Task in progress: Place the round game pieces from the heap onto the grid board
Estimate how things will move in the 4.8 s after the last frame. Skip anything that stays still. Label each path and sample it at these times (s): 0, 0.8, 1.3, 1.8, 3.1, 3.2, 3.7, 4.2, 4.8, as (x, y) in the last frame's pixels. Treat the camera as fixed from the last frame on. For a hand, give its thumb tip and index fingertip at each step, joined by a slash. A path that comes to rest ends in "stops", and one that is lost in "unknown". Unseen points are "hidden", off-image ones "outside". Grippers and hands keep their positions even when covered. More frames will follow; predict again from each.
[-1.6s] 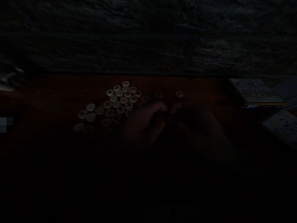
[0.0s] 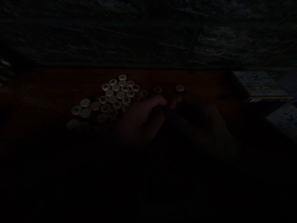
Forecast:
round wooden game piece with red character: (168, 110) (169, 109) (169, 108) (170, 110) (173, 104) (173, 105) (174, 104) (172, 105) (174, 110)
left hand: (165, 108)/(172, 112) (163, 108)/(170, 112) (164, 109)/(171, 112) (168, 108)/(172, 110) (169, 103)/(175, 103) (169, 102)/(175, 103) (168, 114)/(177, 100) (171, 101)/(177, 101) (182, 108)/(173, 105)
right hand: (168, 110)/(170, 111) (168, 112)/(170, 112) (168, 110)/(170, 111) (169, 110)/(171, 110) (167, 105)/(170, 109) (170, 103)/(170, 109) unknown

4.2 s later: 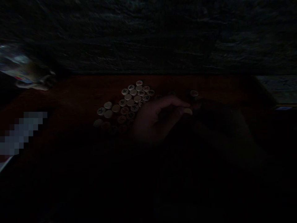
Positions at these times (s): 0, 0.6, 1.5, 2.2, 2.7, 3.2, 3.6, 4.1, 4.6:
round wooden game piece with red character: (187, 113) (189, 117) (190, 109) (202, 111) (204, 143) (211, 154) hidden hidden hidden
left hand: (186, 109)/(192, 109) (197, 116)/(188, 113) (193, 111)/(190, 105) (210, 123)/(208, 107) (199, 150)/(209, 141) (203, 165)/(211, 155) (193, 157)/(199, 161) (193, 162)/(197, 166) (193, 162)/(198, 168)
right hand: (181, 115)/(181, 117) (185, 120)/(187, 120) (188, 111)/(186, 105) (203, 123)/(197, 105) (208, 161)/(205, 140) (217, 174)/(208, 160) (219, 197)/(201, 189) (214, 199)/(191, 184) (215, 206)/(189, 195)

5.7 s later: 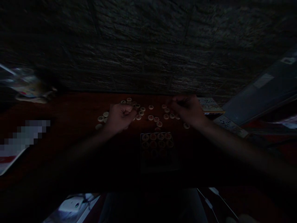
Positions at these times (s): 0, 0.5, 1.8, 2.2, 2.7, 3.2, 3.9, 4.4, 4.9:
left hand: (135, 110)/(125, 120) (139, 118)/(129, 124) (144, 121)/(132, 130) stops
right hand: (166, 100)/(170, 111) (163, 108)/(164, 117) (160, 114)/(169, 124) (159, 116)/(166, 125) (159, 116)/(162, 125) stops

